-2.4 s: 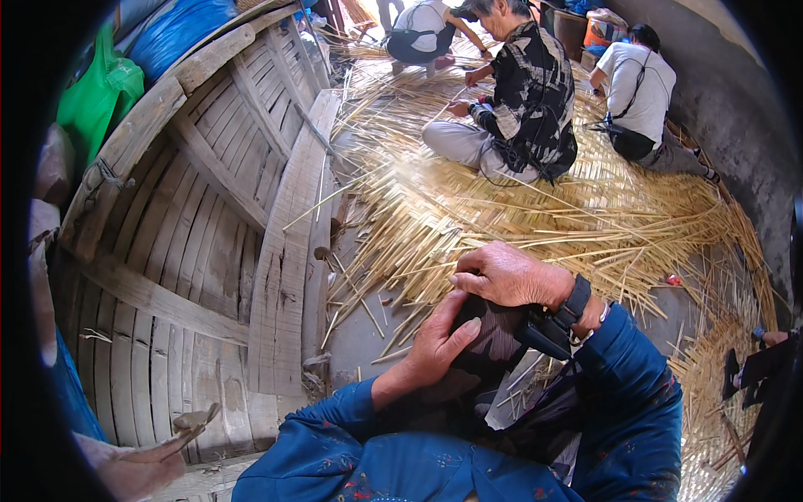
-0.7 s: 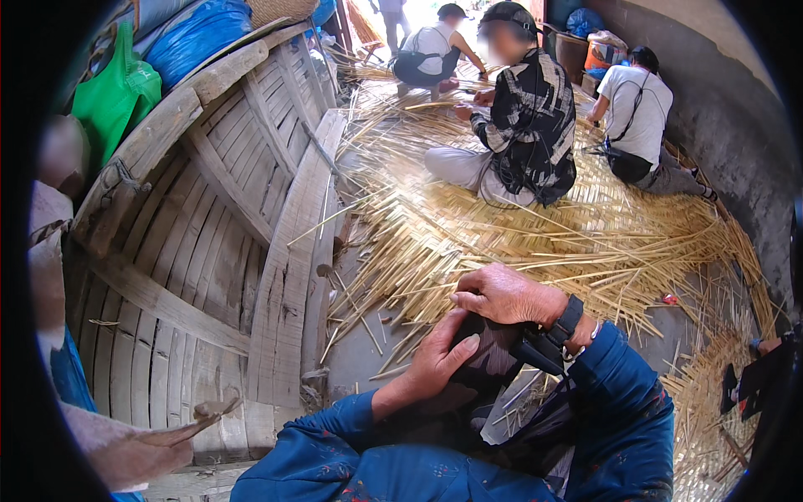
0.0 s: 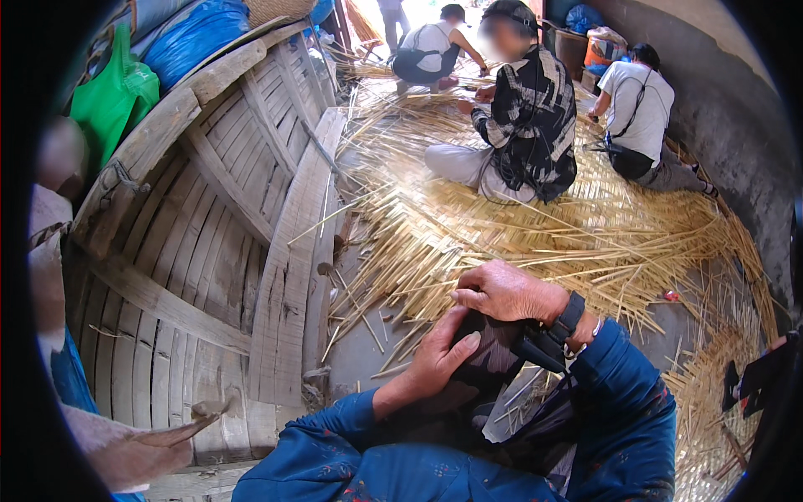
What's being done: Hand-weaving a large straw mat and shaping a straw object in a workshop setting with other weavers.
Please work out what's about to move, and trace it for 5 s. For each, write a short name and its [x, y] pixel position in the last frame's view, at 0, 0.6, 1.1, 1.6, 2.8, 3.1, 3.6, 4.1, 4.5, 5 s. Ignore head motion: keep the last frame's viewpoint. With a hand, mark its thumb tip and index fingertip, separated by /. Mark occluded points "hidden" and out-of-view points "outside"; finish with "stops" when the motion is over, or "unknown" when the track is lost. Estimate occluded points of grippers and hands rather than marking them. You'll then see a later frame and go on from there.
right hand: [456, 296]/[465, 295] [457, 296]/[466, 295] [457, 296]/[467, 297] [457, 295]/[467, 295] [457, 305]/[463, 302] [454, 306]/[460, 305] [448, 310]/[453, 309] [450, 308]/[456, 307] stops

